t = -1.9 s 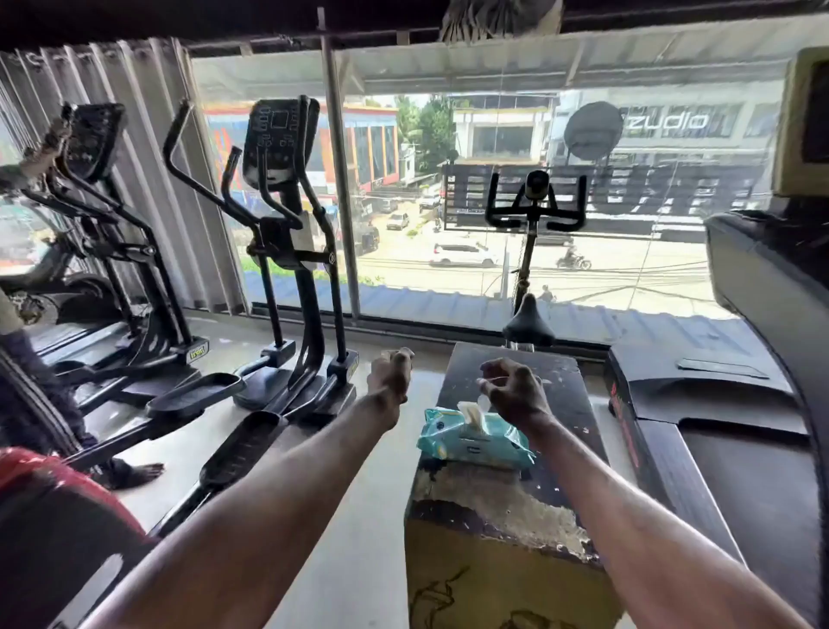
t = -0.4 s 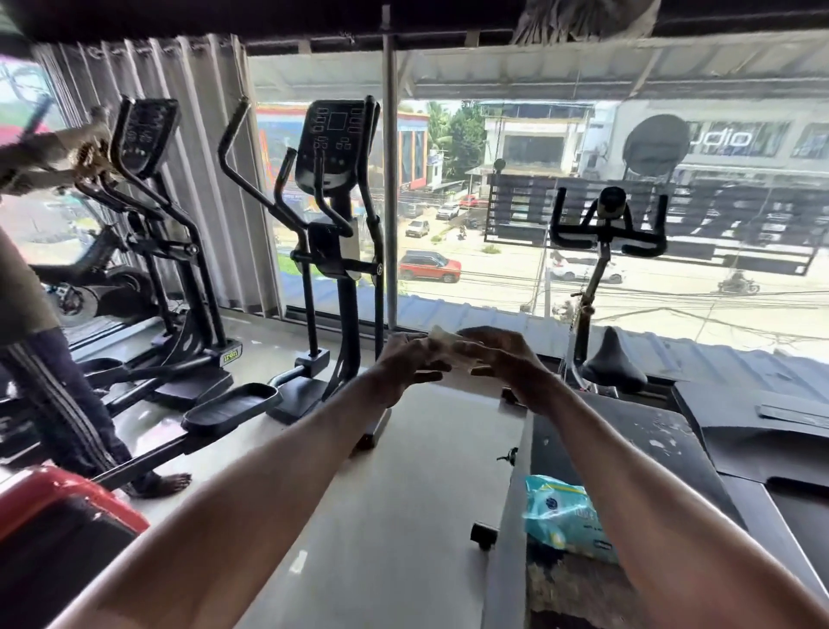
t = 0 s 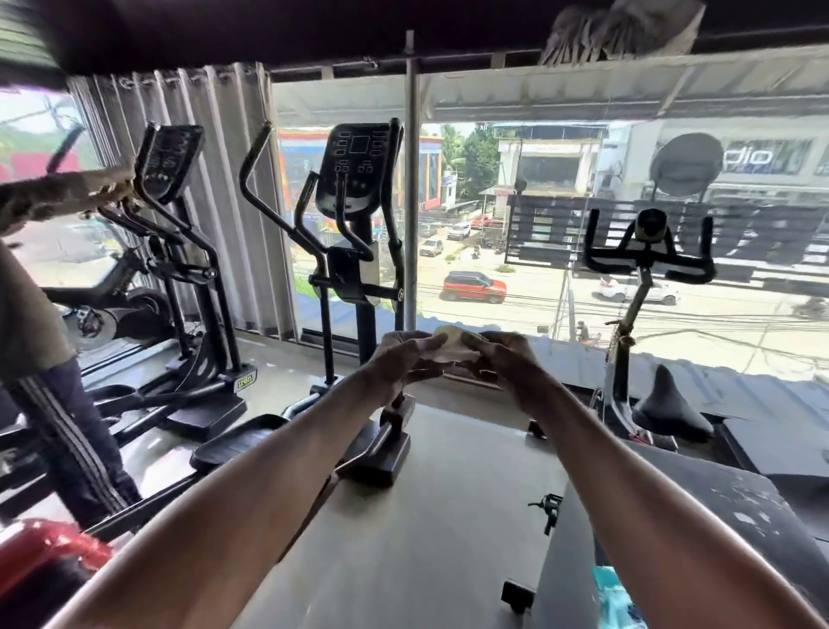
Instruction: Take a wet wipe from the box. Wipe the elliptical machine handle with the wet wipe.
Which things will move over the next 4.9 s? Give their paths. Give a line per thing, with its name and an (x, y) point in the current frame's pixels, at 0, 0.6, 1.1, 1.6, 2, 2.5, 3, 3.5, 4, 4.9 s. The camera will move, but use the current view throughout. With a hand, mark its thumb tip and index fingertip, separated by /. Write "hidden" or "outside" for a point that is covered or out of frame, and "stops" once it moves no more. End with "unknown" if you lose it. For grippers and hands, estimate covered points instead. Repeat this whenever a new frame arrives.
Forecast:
white wet wipe: (452, 342) (406, 236) (384, 176) (396, 141) (400, 128) (398, 123) (392, 120) (388, 122) stops
left hand: (442, 338)/(441, 338) (401, 236)/(399, 238) (382, 181)/(380, 182) (387, 143)/(388, 145) (393, 145)/(391, 145) (393, 148)/(391, 145) (392, 150)/(392, 148) (390, 154)/(391, 160) stops
right hand: (459, 335)/(461, 346) (409, 236)/(410, 241) (396, 179)/(402, 173) (402, 150)/(403, 151) (399, 137)/(400, 136) (397, 131)/(395, 126) (394, 129)/(389, 124) (390, 126)/(387, 122) (393, 133)/(391, 129) (387, 119)/(387, 117)

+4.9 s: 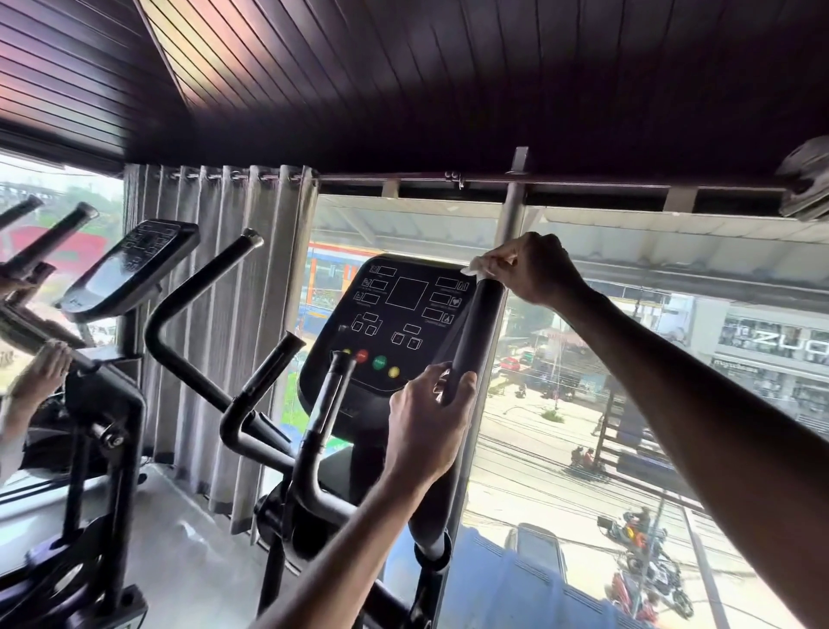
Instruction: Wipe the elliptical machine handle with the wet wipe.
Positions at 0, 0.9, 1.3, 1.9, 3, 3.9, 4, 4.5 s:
white wet wipe: (473, 268) (467, 306) (495, 311) (472, 307) (445, 360) (445, 375) (454, 350) (431, 385)
left hand: (468, 369)/(470, 372) (469, 371)/(468, 373) (474, 373)/(469, 380) (453, 420)/(455, 454) (459, 442)/(459, 461) (457, 453)/(454, 457) (457, 451)/(454, 452) (447, 466)/(446, 478)
right hand: (478, 264)/(477, 260) (484, 313)/(470, 302) (498, 327)/(498, 321) (475, 324)/(465, 312) (463, 372)/(456, 358) (466, 385)/(456, 372) (469, 373)/(461, 359) (449, 393)/(441, 381)

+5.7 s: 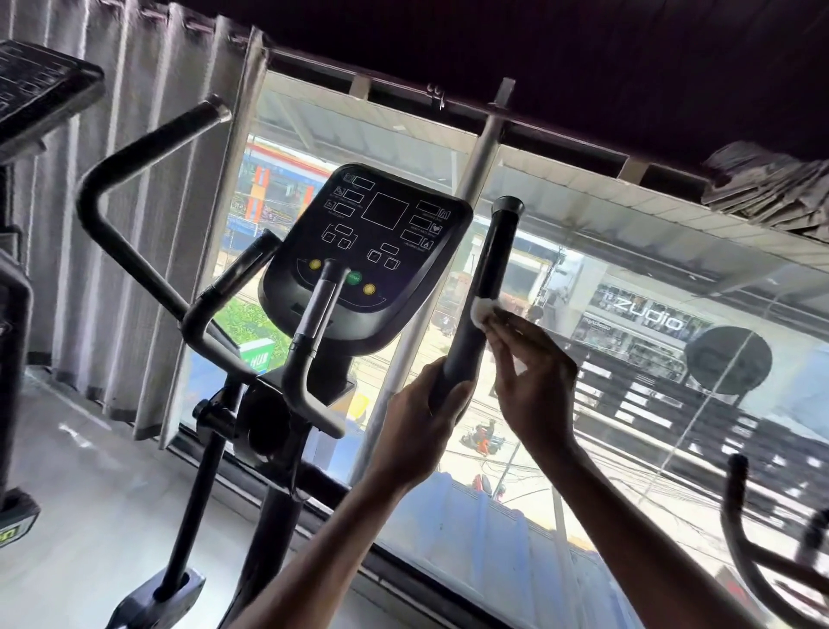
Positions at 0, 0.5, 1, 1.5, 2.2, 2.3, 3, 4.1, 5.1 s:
white wet wipe: (483, 311) (467, 301) (457, 322) (469, 310) (472, 256) (464, 284) (457, 353) (516, 252) (482, 331)
left hand: (465, 384)/(463, 373) (465, 387)/(462, 373) (467, 393)/(460, 374) (464, 395)/(458, 379) (464, 397)/(455, 374) (464, 397)/(455, 373) (457, 408)/(457, 391) (495, 346)/(465, 307) (460, 349)/(463, 329)
right hand: (496, 330)/(493, 311) (484, 311)/(478, 301) (482, 328)/(475, 317) (485, 330)/(475, 317) (479, 265)/(477, 276) (470, 281)/(466, 290) (477, 376)/(463, 364) (513, 267)/(510, 263) (476, 350)/(473, 340)

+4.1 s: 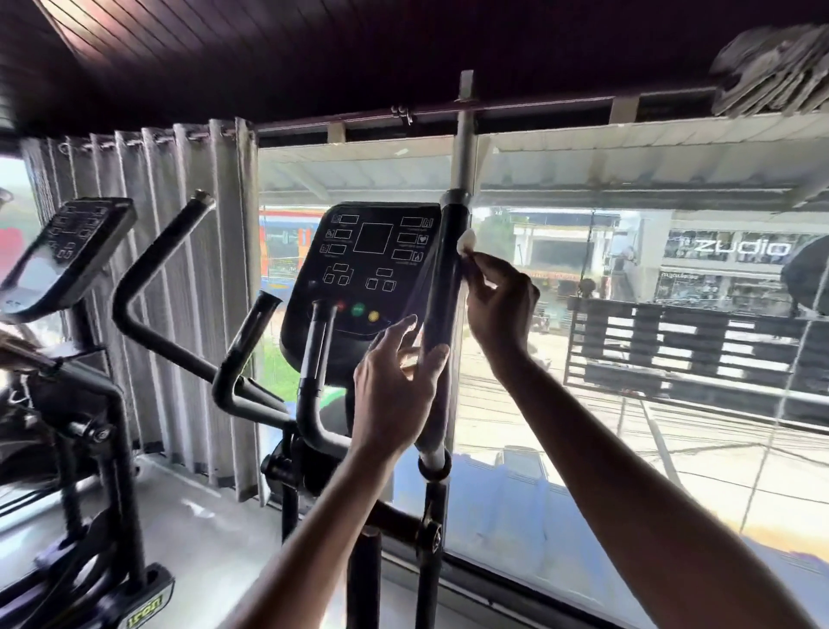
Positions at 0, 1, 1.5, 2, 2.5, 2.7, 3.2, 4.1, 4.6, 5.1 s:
white wet wipe: (465, 243) (455, 330) (456, 368) (446, 376) (445, 448) (438, 463) (455, 462) (414, 353) (422, 320) (416, 327)
left hand: (449, 345)/(421, 313) (426, 355)/(425, 335) (423, 384)/(428, 348) (413, 411)/(418, 353) (419, 419)/(419, 420) (416, 426)/(419, 430) (409, 445)/(419, 424) (393, 417)/(427, 421) (403, 433)/(424, 433) (407, 438)/(431, 430)
right hand: (465, 258)/(465, 255) (453, 351)/(448, 342) (456, 394)/(449, 400) (457, 400)/(450, 386) (465, 453)/(458, 437) (461, 490)/(458, 465) (496, 440)/(498, 430) (422, 371)/(412, 360) (429, 328)/(426, 332) (441, 349)/(438, 359)

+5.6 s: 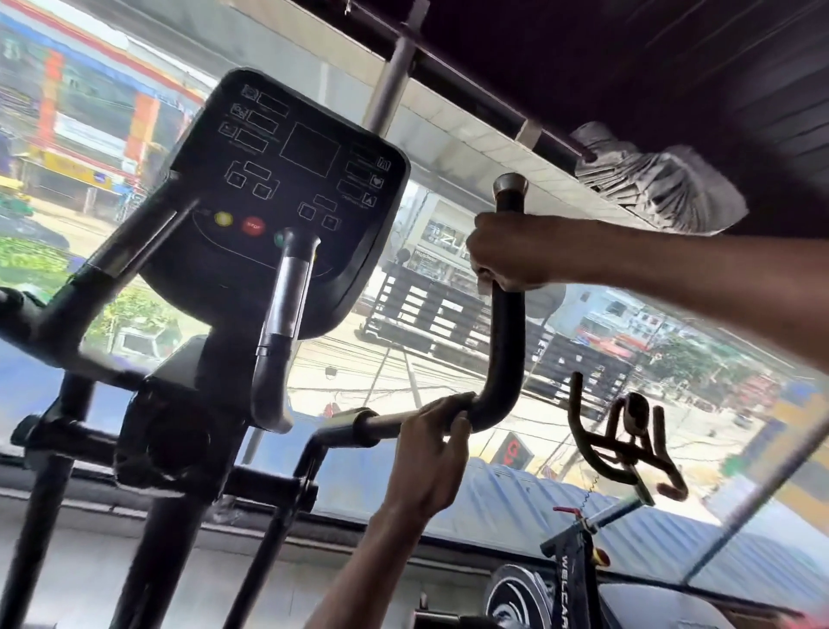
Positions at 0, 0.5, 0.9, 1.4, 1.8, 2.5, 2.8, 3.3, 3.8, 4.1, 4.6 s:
white wet wipe: (482, 275) (470, 371) (481, 376) (495, 381) (505, 368) (508, 405) (509, 402) (526, 338) (488, 422) (472, 421) (460, 412)
left hand: (462, 418)/(479, 396) (449, 418)/(456, 402) (448, 436)/(444, 401) (461, 430)/(459, 396) (464, 419)/(469, 409) (473, 371)/(495, 370) (485, 368)/(500, 378) (487, 377)/(499, 389) (508, 389)/(500, 394) (508, 403)/(502, 393) (493, 400)/(483, 392)
right hand: (504, 270)/(510, 281) (488, 378)/(503, 387) (474, 394)/(482, 400) (515, 397)/(508, 378) (523, 394)/(519, 366) (506, 425)/(511, 411) (508, 425)/(515, 414) (527, 375)/(530, 362) (488, 441)/(482, 436) (470, 436)/(468, 426) (460, 431)/(456, 422)

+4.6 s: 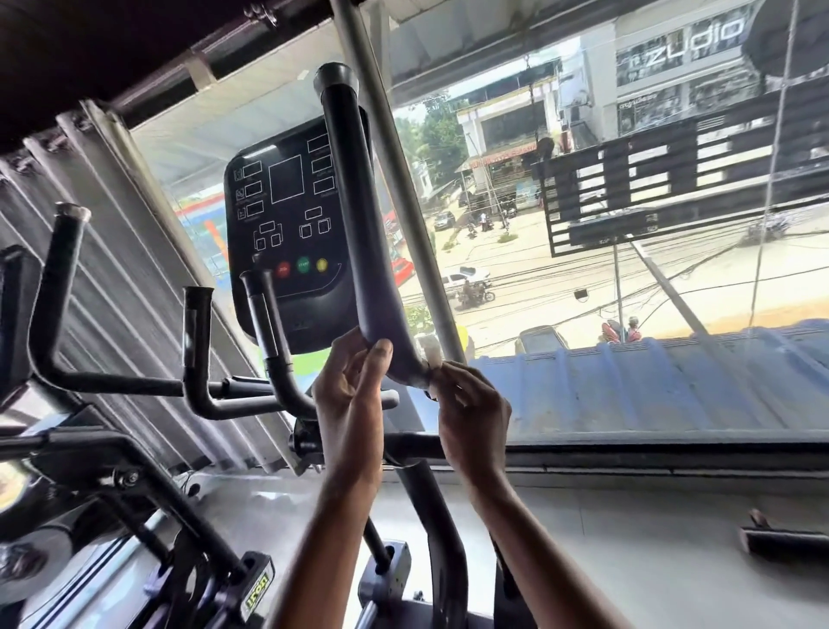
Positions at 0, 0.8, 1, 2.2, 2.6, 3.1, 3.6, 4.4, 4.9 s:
white wet wipe: (430, 353) (432, 364) (423, 351) (430, 354) (419, 353) (443, 367) (436, 366) (430, 364) (424, 363)
left hand: (385, 343)/(386, 336) (390, 357)/(385, 343) (396, 364)/(383, 345) (428, 373)/(404, 366) (421, 378)/(413, 364) (437, 367)/(431, 361) (436, 366)/(438, 356) (432, 371)/(440, 358) (431, 376)/(438, 358)

